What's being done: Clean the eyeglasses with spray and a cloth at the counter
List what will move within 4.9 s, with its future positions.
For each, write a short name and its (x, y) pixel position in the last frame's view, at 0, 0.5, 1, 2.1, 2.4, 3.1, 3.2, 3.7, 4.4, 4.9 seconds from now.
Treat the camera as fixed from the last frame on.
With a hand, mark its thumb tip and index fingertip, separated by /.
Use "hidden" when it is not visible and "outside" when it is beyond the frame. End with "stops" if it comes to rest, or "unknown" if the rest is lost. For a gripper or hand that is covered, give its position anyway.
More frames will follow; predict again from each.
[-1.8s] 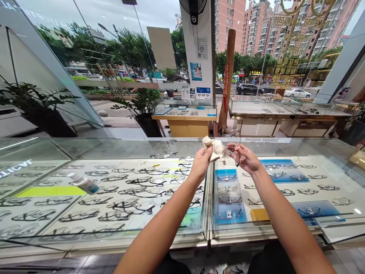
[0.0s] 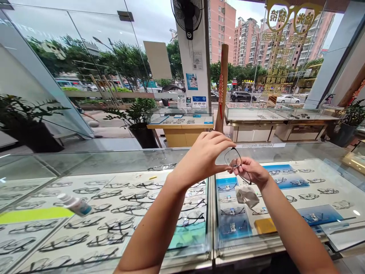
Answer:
black half-rim eyeglasses: (236, 163) (215, 123) (217, 121) (221, 120) (219, 120) (224, 118) (225, 118) (225, 117) (223, 118) (226, 117)
left hand: (232, 165)/(236, 148) (209, 131)/(186, 109) (209, 130)/(185, 113) (210, 129)/(193, 109) (211, 128)/(190, 108) (210, 127)/(195, 111) (210, 127)/(196, 111) (212, 127)/(197, 109) (214, 128)/(195, 112) (215, 129)/(199, 113)
right hand: (242, 165)/(240, 170) (259, 132)/(257, 112) (238, 134)/(247, 113) (241, 129)/(244, 114) (240, 129)/(243, 115) (243, 128)/(250, 112) (243, 127)/(252, 111) (243, 127)/(252, 110) (244, 126)/(247, 109) (246, 125)/(251, 105)

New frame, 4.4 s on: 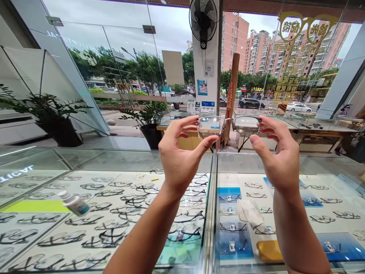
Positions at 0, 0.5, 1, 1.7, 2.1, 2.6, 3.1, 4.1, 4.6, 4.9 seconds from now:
left hand: (218, 136)/(200, 118) (220, 136)/(204, 119) (221, 136)/(206, 119) (221, 137)/(204, 125) (222, 139)/(202, 122) (216, 133)/(200, 116) (212, 131)/(200, 114) (214, 131)/(197, 111) (216, 133)/(192, 113) (218, 135)/(192, 112)
right hand: (252, 136)/(256, 117) (254, 135)/(261, 114) (254, 137)/(263, 112) (256, 134)/(260, 115) (255, 132)/(256, 116) (254, 136)/(255, 115) (249, 141)/(253, 115) (245, 141)/(250, 113) (250, 136)/(250, 113) (256, 130)/(252, 116)

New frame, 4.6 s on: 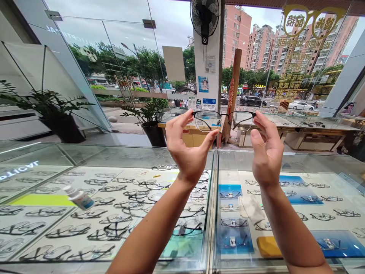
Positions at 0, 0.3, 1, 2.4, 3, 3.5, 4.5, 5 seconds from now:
black half-rim eyeglasses: (225, 119) (225, 120) (230, 123) (225, 124) (226, 125) (224, 149) (232, 144) (222, 154)
left hand: (218, 129)/(193, 109) (220, 132)/(194, 109) (222, 137)/(199, 110) (217, 137)/(195, 109) (213, 133)/(200, 111) (214, 136)/(225, 133) (236, 162)/(222, 172) (225, 158)/(222, 145)
right hand: (252, 132)/(253, 110) (258, 127)/(255, 113) (266, 123)/(260, 119) (258, 123)/(255, 124) (260, 123)/(255, 125) (228, 153)/(223, 129) (234, 150)/(237, 151) (227, 161)/(227, 160)

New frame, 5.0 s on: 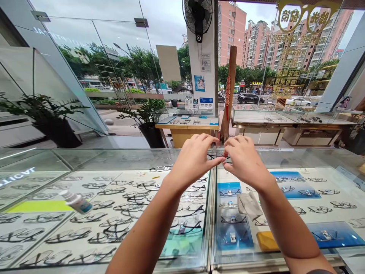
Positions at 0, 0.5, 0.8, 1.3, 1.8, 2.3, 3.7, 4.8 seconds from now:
black half-rim eyeglasses: (220, 152) (219, 156) (219, 157) (197, 152) (164, 174) (190, 175) stops
thin dark-framed eyeglasses: (163, 168) (163, 168) (163, 168) (156, 170) (153, 171) (151, 171) (167, 155) (218, 169)
left hand: (222, 156)/(219, 144) (223, 163)/(221, 159) (221, 161)/(219, 159) (195, 146)/(193, 151) (161, 173)/(161, 174) (158, 175)/(159, 173) (170, 156)/(165, 158) (218, 172)/(214, 173)
right hand: (225, 159)/(225, 158) (222, 161)/(218, 154) (220, 160)/(219, 153) (246, 141)/(249, 130) (244, 145)/(247, 137) (253, 148)/(283, 163) (298, 154)/(294, 165) (218, 177)/(222, 175)

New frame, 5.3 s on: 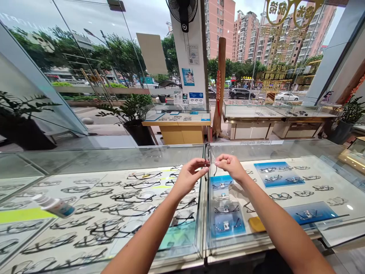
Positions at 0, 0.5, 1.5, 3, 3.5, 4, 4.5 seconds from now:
thin dark-framed eyeglasses: (210, 161) (216, 158) (210, 160) (231, 153) stops
small white spray bottle: (55, 205) (55, 205) (55, 205) (55, 205) (55, 205) (52, 205) (161, 155)
left hand: (209, 167)/(206, 164) (214, 170)/(214, 166) (205, 161)/(201, 158) (59, 169)/(60, 175) (79, 189)/(7, 188) (83, 198)/(65, 202) (164, 147)/(167, 153)
right hand: (211, 163)/(217, 164) (221, 153)/(232, 145) (226, 162)/(219, 153) (223, 151)/(218, 153) stops

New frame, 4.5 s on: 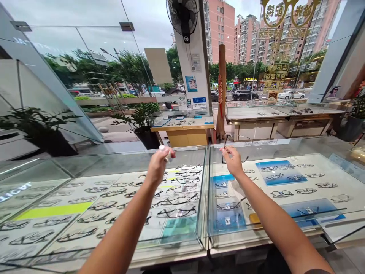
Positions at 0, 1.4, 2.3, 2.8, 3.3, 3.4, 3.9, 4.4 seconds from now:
thin dark-framed eyeglasses: (230, 152) (210, 172) (222, 156) (226, 155) (226, 154) (227, 153) (232, 151) (231, 151)
small white spray bottle: (166, 154) (194, 165) (206, 167) (209, 168) (211, 174) stops
left hand: (169, 149)/(172, 154) (200, 157)/(198, 171) (215, 169)/(210, 170) (212, 173)/(212, 169) (215, 179)/(211, 172) (214, 172)/(206, 163) (239, 216)/(244, 214) (230, 189)/(229, 190)
right hand: (222, 149)/(219, 152) (204, 169)/(207, 177) (221, 150)/(218, 155) (224, 148)/(222, 152) (225, 147)/(222, 151) (227, 145)/(225, 150) (232, 142)/(230, 146) (232, 142)/(230, 147)

